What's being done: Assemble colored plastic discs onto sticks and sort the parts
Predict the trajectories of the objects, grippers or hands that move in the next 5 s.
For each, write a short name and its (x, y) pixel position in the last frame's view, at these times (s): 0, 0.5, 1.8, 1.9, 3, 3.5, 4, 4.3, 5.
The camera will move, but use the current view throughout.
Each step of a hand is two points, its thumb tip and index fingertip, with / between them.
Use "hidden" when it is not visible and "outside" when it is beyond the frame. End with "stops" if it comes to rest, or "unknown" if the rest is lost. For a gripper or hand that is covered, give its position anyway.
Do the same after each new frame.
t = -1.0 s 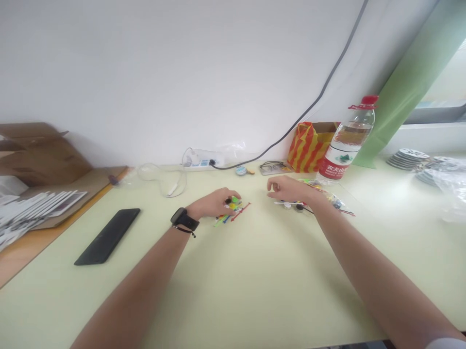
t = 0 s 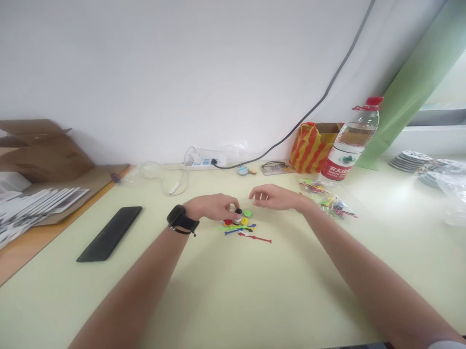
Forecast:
pile of loose colored discs and sticks: (240, 224) (252, 226) (228, 228) stops
small clear plastic bag: hidden hidden hidden hidden (257, 192) (269, 214) (270, 195) (281, 203) (270, 197)
left hand: (243, 220)/(239, 212) (261, 237)/(260, 232) (243, 167)/(235, 170) (240, 164)/(236, 162) (251, 187)/(248, 180) (255, 186)/(254, 191) (243, 186)/(243, 173) (274, 233)/(285, 198) (261, 215)/(270, 181)
right hand: (254, 205)/(251, 203) (290, 207)/(289, 194) (288, 199)/(286, 197) (288, 198)/(286, 197) (264, 178)/(259, 178) (257, 195)/(255, 183) (278, 185)/(270, 181) (277, 187)/(265, 181) (279, 190)/(264, 173)

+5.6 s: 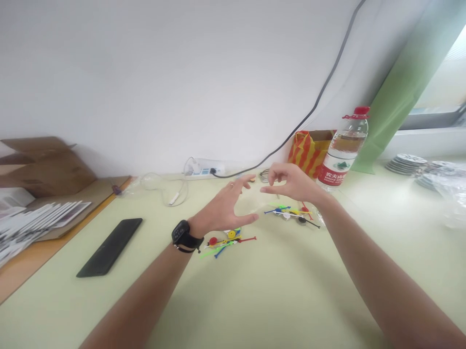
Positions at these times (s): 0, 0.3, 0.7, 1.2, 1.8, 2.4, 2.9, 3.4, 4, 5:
small clear plastic bag: (255, 199) (247, 203) (240, 214) (242, 211) (242, 211) (239, 219) (248, 199) (250, 195) (248, 196) (244, 194)
blue stick with disc: (275, 210) (275, 210) (275, 210) (275, 210) (275, 210) (275, 210) (275, 210) (275, 210) (275, 205) (255, 191)
green stick with disc: (283, 207) (283, 207) (283, 207) (283, 207) (283, 207) (283, 207) (283, 207) (283, 207) (279, 200) (264, 178)
left hand: (258, 218)/(258, 178) (251, 205)/(258, 184) (253, 205)/(267, 199) (239, 196)/(264, 205) (239, 190)/(268, 209) (254, 211)/(274, 204) (254, 203)/(258, 182) (248, 212)/(249, 181) (245, 215)/(247, 183) (236, 189)/(255, 188)
right hand: (263, 193)/(272, 187) (262, 192)/(259, 204) (260, 216)/(243, 214) (280, 202)/(258, 202) (295, 228)/(253, 198) (277, 224)/(252, 221) (279, 188)/(270, 189) (286, 204)/(288, 203) (284, 202)/(289, 201) (272, 176)/(268, 172)

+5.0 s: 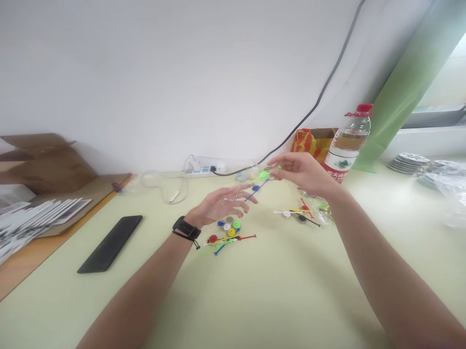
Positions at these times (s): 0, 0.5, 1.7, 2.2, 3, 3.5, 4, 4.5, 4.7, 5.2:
small clear plastic bag: (244, 192) (245, 199) (243, 211) (244, 196) (253, 192) (254, 200) (260, 203) (260, 203) (259, 204) (258, 193)
blue stick with disc: (256, 189) (247, 210) (244, 218) (240, 209) (243, 203) (242, 206) (253, 199) (249, 198) (248, 198) (243, 197)
green stick with disc: (264, 175) (270, 173) (252, 208) (246, 200) (244, 192) (247, 199) (255, 202) (251, 197) (251, 197) (249, 190)
white stick with disc: (287, 213) (287, 213) (287, 213) (287, 213) (283, 201) (288, 169) (305, 183) (287, 190) (278, 193) (268, 206)
yellow stick with disc: (295, 210) (295, 210) (295, 210) (295, 210) (288, 199) (291, 171) (308, 185) (290, 182) (285, 184) (266, 202)
left hand: (236, 187)/(255, 186) (240, 191)/(259, 189) (250, 201)/(267, 192) (242, 183)/(255, 188) (249, 197)/(248, 188) (253, 208)/(253, 201) (257, 210)/(258, 203) (256, 207)/(258, 197) (257, 207)/(258, 197) (255, 199)/(256, 190)
right hand: (273, 174)/(269, 170) (280, 171)/(274, 169) (265, 201)/(263, 202) (292, 212)/(291, 207) (290, 207)/(292, 204) (292, 177)/(296, 179) (298, 191)/(302, 194) (285, 192)/(283, 193) (284, 191)/(281, 190) (290, 180)/(293, 182)

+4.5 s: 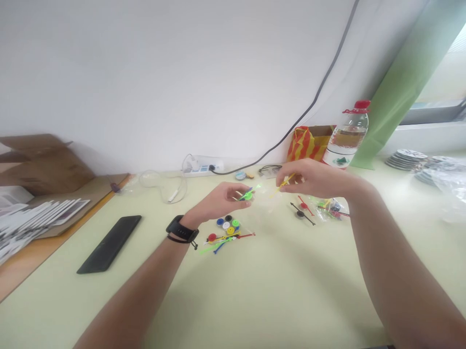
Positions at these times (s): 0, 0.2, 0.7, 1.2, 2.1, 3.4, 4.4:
small clear plastic bag: (258, 202) (257, 202) (256, 192) (264, 210) (263, 209) (258, 204) (261, 195)
blue stick with disc: (245, 197) (244, 196) (240, 196) (262, 213) hidden hidden hidden
green stick with disc: (248, 196) (248, 195) (245, 189) (264, 214) (264, 208) (262, 204) (260, 196)
white stick with disc: (282, 188) (273, 191) (265, 204) (274, 212) hidden hidden hidden
yellow stick with disc: (285, 180) (281, 183) (263, 200) (269, 213) (267, 211) (265, 206) (268, 198)
red stick with disc: (304, 206) (304, 206) (304, 206) (297, 205) (291, 150) (252, 196) (254, 192)
black stick with disc: (301, 213) (301, 213) (301, 213) (301, 212) (283, 160) (248, 204) (252, 199)
left hand: (254, 205)/(256, 196) (255, 205)/(256, 196) (253, 198)/(254, 188) (268, 222)/(266, 200) (268, 215)/(266, 207) (262, 205)/(262, 200) (260, 205)/(257, 190)
right hand: (283, 191)/(281, 191) (282, 189)/(279, 188) (288, 178)/(291, 180) (295, 207)/(293, 203) (287, 157)/(295, 151) (259, 182)/(262, 182) (264, 177)/(264, 179)

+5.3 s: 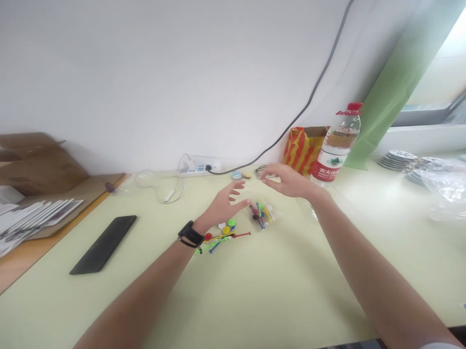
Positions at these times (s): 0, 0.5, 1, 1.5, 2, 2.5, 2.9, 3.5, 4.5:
small clear plastic bag: (261, 207) (266, 218) (249, 189) (250, 202) (251, 200) (256, 210) (258, 249) (257, 251) (254, 246)
blue stick with disc: (258, 214) (267, 222) (257, 218) (245, 213) (246, 209) (250, 219) (252, 264) (251, 262) (247, 256)
green stick with disc: (261, 213) (269, 220) (249, 191) (254, 206) (256, 202) (259, 213) (264, 254) (262, 251) (259, 247)
white stick with disc: (272, 212) (280, 219) hidden hidden hidden hidden (271, 262) (269, 260) (266, 254)
yellow stick with disc: (267, 211) (274, 218) (266, 215) (255, 210) (257, 206) (258, 219) (261, 265) (260, 262) (257, 257)
red stick with disc: (255, 210) (262, 219) (247, 192) (248, 204) (250, 201) (252, 212) (255, 253) (252, 251) (251, 245)
black stick with disc: (256, 217) (260, 222) (253, 217) (243, 209) (244, 206) (245, 217) (248, 256) (245, 254) (243, 248)
left hand: (251, 202)/(248, 185) (247, 210)/(248, 199) (238, 184)/(248, 178) (239, 187)/(246, 185) (251, 191)/(243, 171) (250, 195)/(253, 195) (250, 226)/(256, 230) (243, 225)/(242, 221) (243, 223)/(243, 214)
right hand: (265, 183)/(262, 183) (253, 201)/(250, 200) (263, 178)/(264, 179) (258, 190)/(260, 192) (255, 185)/(260, 185) (265, 192)/(269, 194) (271, 229)/(270, 228) (269, 224)/(266, 222) (268, 224)/(265, 215)

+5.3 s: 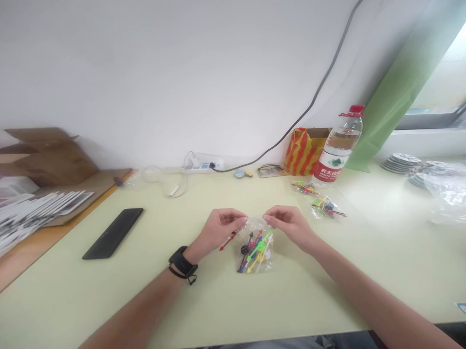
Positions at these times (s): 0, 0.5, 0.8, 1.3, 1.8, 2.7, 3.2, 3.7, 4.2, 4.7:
small clear plastic bag: (256, 247) (257, 250) (255, 249) (254, 245) (254, 241) (252, 235) (254, 234) (255, 244) (257, 256) (252, 246)
blue stick with disc: (248, 257) (249, 261) (247, 259) (246, 254) (246, 249) (246, 241) (246, 239) (247, 248) (247, 263) (243, 250)
green stick with disc: (261, 246) (262, 249) (260, 248) (259, 244) (257, 240) (257, 234) (256, 232) (259, 241) (261, 251) (257, 243)
white stick with disc: (267, 255) (269, 259) (267, 257) (266, 252) (264, 249) (262, 241) (263, 238) (265, 249) (268, 259) (262, 252)
yellow stick with disc: (259, 257) (261, 260) (259, 259) (258, 255) (255, 250) (254, 244) (255, 241) (257, 250) (261, 261) (253, 253)
red stick with disc: (253, 245) (254, 248) (251, 247) (252, 243) (250, 238) (249, 232) (250, 229) (251, 238) (253, 249) (249, 240)
black stick with disc: (245, 250) (246, 253) (244, 251) (244, 247) (242, 242) (242, 235) (243, 233) (244, 242) (246, 253) (242, 243)
left hand: (248, 221)/(248, 222) (248, 222)/(249, 224) (246, 221)/(247, 223) (243, 222)/(245, 219) (241, 218)/(245, 218) (242, 219)/(243, 213) (243, 219)/(243, 218) (251, 227)/(252, 231) (256, 235)/(255, 243) (250, 227)/(245, 234)
right hand: (266, 218)/(264, 222) (263, 220)/(263, 226) (264, 222)/(263, 224) (268, 222)/(263, 220) (269, 220)/(264, 221) (269, 219)/(264, 214) (271, 218)/(266, 219) (268, 222)/(262, 216) (259, 235)/(261, 240) (266, 227)/(277, 235)

